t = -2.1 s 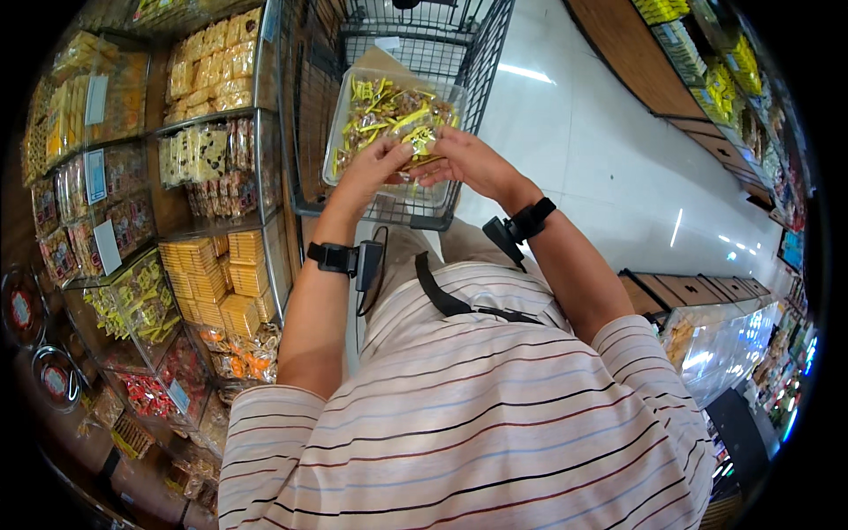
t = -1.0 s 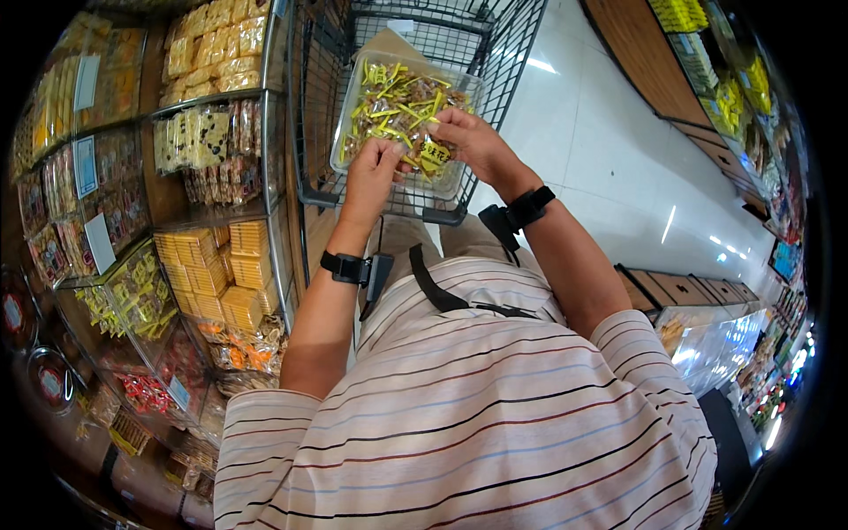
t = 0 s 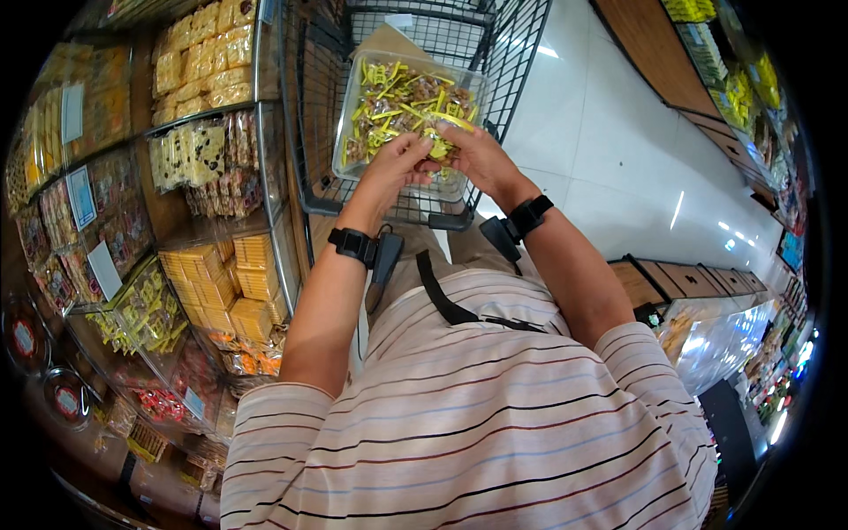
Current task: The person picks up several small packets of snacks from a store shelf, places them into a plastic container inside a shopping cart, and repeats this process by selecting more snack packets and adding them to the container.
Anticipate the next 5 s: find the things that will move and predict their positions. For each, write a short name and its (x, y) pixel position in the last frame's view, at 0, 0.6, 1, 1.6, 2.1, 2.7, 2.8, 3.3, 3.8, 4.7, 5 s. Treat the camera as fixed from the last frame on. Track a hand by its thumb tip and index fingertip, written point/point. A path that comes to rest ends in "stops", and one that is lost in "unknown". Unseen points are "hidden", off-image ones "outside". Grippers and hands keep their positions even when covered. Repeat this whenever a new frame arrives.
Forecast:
bunch of yellow-edged peanut packets: (439, 143) (476, 151) (475, 151) (456, 135) (457, 142) (520, 155) (518, 157) (505, 149) (478, 133) (466, 135) (479, 132)
left hand: (425, 138)/(430, 140) (373, 81)/(378, 66) (375, 86)/(364, 74) (388, 116)/(398, 112) (449, 137)/(445, 132) (454, 107)/(460, 92) (455, 113)/(459, 101) (441, 113)/(428, 104) (427, 127)/(422, 115) (459, 150)/(458, 152) (388, 112)/(381, 101)
right hand: (443, 126)/(431, 122) (488, 131)/(466, 133) (487, 134)/(464, 133) (476, 122)/(454, 116) (463, 136)/(450, 128) (534, 150)/(513, 136) (531, 151)/(510, 138) (513, 143)/(499, 137) (486, 131)/(475, 120) (475, 127)/(465, 120) (492, 126)/(475, 114)

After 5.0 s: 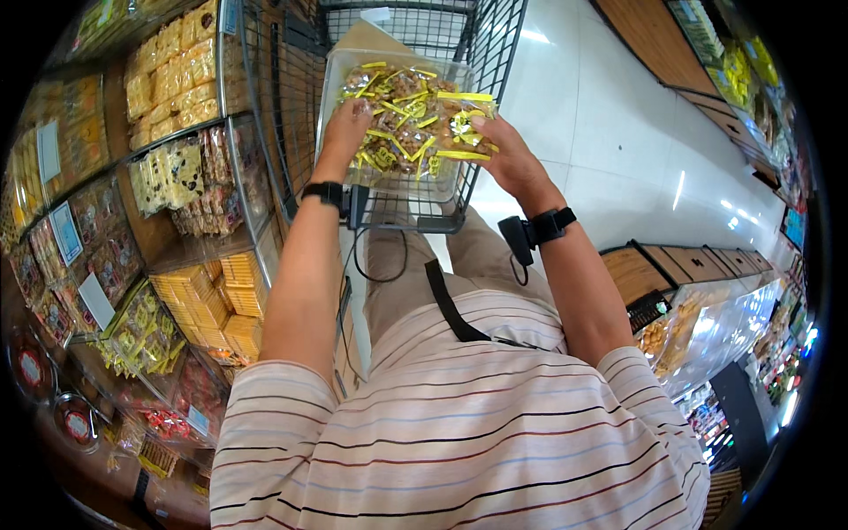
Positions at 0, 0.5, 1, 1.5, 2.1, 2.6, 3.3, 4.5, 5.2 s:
bunch of yellow-edged peanut packets: (464, 127) (463, 140) (455, 118) (358, 137) (199, 262) (138, 356) (121, 383) (133, 361) (136, 366)
yellow-edged peanut packet: hidden hidden (349, 113) (249, 192) (153, 315) (136, 361) (123, 386) hidden hidden
left hand: (369, 112)/(362, 100) (360, 114)/(360, 90) (333, 120)/(358, 119) (235, 221)/(238, 177) (151, 342)/(147, 312) (140, 385)/(134, 359) (125, 409)/(121, 385) (137, 337)/(121, 334) (136, 380)/(133, 360)
right hand: (477, 120)/(459, 107) (475, 133)/(462, 120) (473, 108)/(453, 96) (377, 121)/(355, 113) (183, 271)/(190, 236) (129, 351)/(133, 333) (111, 378)/(118, 364) (121, 360)/(126, 353) (129, 375)/(125, 359)

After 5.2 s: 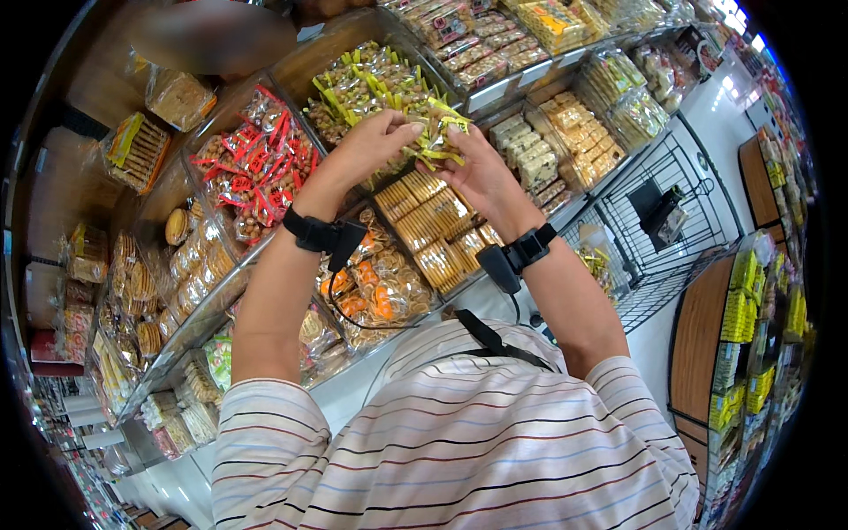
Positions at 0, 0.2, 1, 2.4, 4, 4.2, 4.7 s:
bunch of yellow-edged peanut packets: (439, 135) (431, 138) (467, 143) (515, 202) hidden hidden hidden
left hand: (418, 130)/(409, 127) (414, 136)/(413, 138) (391, 131)/(384, 119) (518, 197)/(512, 192) (585, 247)/(578, 241) (563, 264)/(563, 256) (534, 270)/(538, 263)
right hand: (453, 127)/(443, 120) (448, 132)/(439, 123) (480, 135)/(468, 129) (527, 202)/(515, 199) (633, 304)/(625, 302) (624, 319)/(615, 317) (612, 320)/(603, 321)

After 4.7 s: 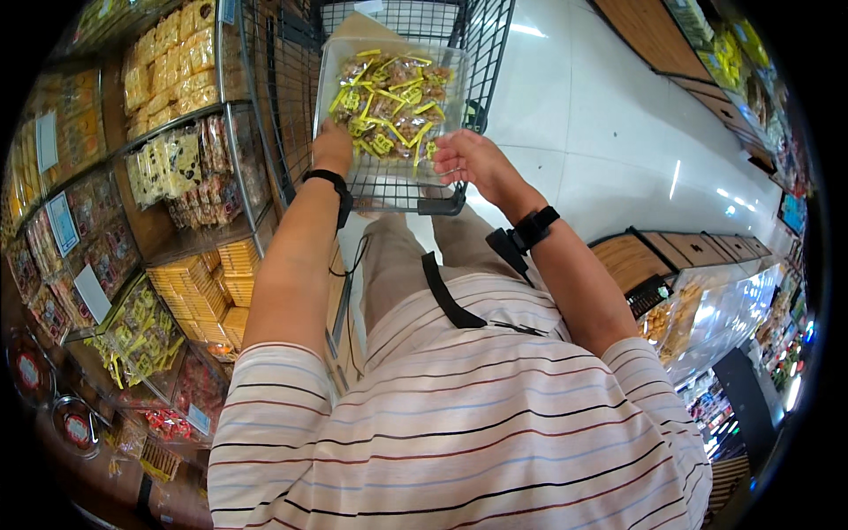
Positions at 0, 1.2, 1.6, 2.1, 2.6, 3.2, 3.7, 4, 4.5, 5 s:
bunch of yellow-edged peanut packets: hidden (406, 130) (428, 132) (430, 129) (403, 116) (401, 119) (390, 118) (407, 125) (466, 122) (465, 132)
left hand: (339, 145)/(335, 133) (345, 104)/(349, 116) (351, 110)/(340, 97) (352, 102)/(348, 97) (328, 112)/(316, 96) (334, 126)/(333, 108) (353, 122)/(360, 117) (385, 123)/(387, 123) (371, 112)/(357, 106) (389, 121)/(375, 130)
right hand: (447, 138)/(440, 146) (406, 125)/(400, 122) (435, 123)/(423, 123) (440, 122)/(429, 123) (415, 114)/(404, 109) (416, 108)/(401, 105) (424, 95)/(397, 97) (417, 102)/(397, 103) (478, 105)/(456, 105) (478, 116)/(454, 114)

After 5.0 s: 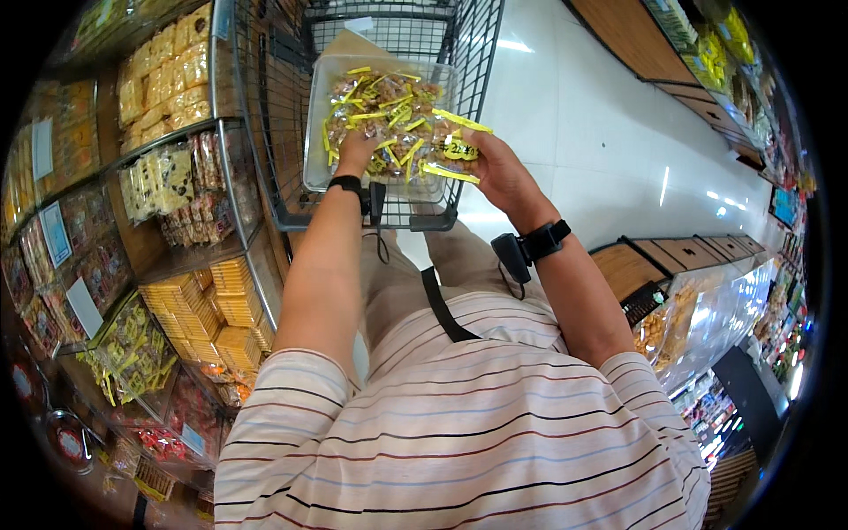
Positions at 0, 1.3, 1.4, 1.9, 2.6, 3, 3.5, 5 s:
bunch of yellow-edged peanut packets: (456, 146) (157, 382) (156, 389) (142, 411) (100, 411) (101, 390) (103, 368) hidden
yellow-edged peanut packets: hidden (164, 394) (166, 403) (156, 446) (144, 422) stops
left hand: (379, 138)/(366, 148) (180, 401)/(146, 391) (179, 405)/(152, 397) (153, 456)/(146, 435) (143, 425)/(142, 423) stops
right hand: (468, 130)/(444, 129) (139, 376)/(144, 372) (139, 392)/(144, 384) (127, 413)/(132, 407) (101, 423)/(102, 410) (109, 405)/(103, 380) (112, 376)/(100, 360) (90, 389)/(84, 372)

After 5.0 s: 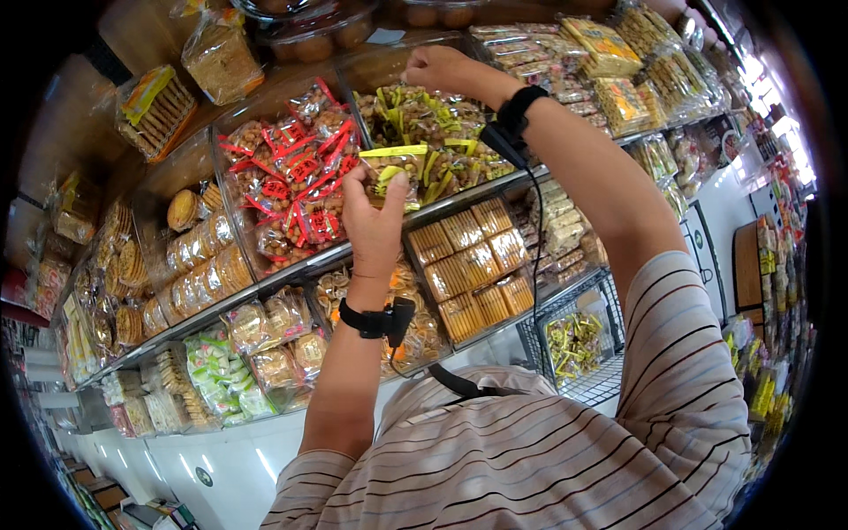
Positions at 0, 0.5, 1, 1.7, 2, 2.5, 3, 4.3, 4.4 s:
yellow-edged peanut packets: (392, 176) (386, 167) (397, 163) (394, 168) (401, 170) (422, 193) (390, 110) hidden hidden
left hand: (399, 176)/(375, 168) (389, 172)/(363, 159) (397, 173)/(373, 154) (400, 176)/(375, 150) (397, 181)/(390, 155) (388, 179)/(387, 152) (381, 176)/(376, 157) (387, 179)/(388, 166) (387, 179)/(391, 166)
right hand: (404, 77)/(416, 77) (430, 137)/(454, 127) (434, 128)/(436, 96) (441, 148)/(429, 122) (431, 171)/(424, 149) (420, 197)/(421, 171) (381, 119)/(401, 98) (392, 126)/(394, 114) (396, 137)/(392, 128)

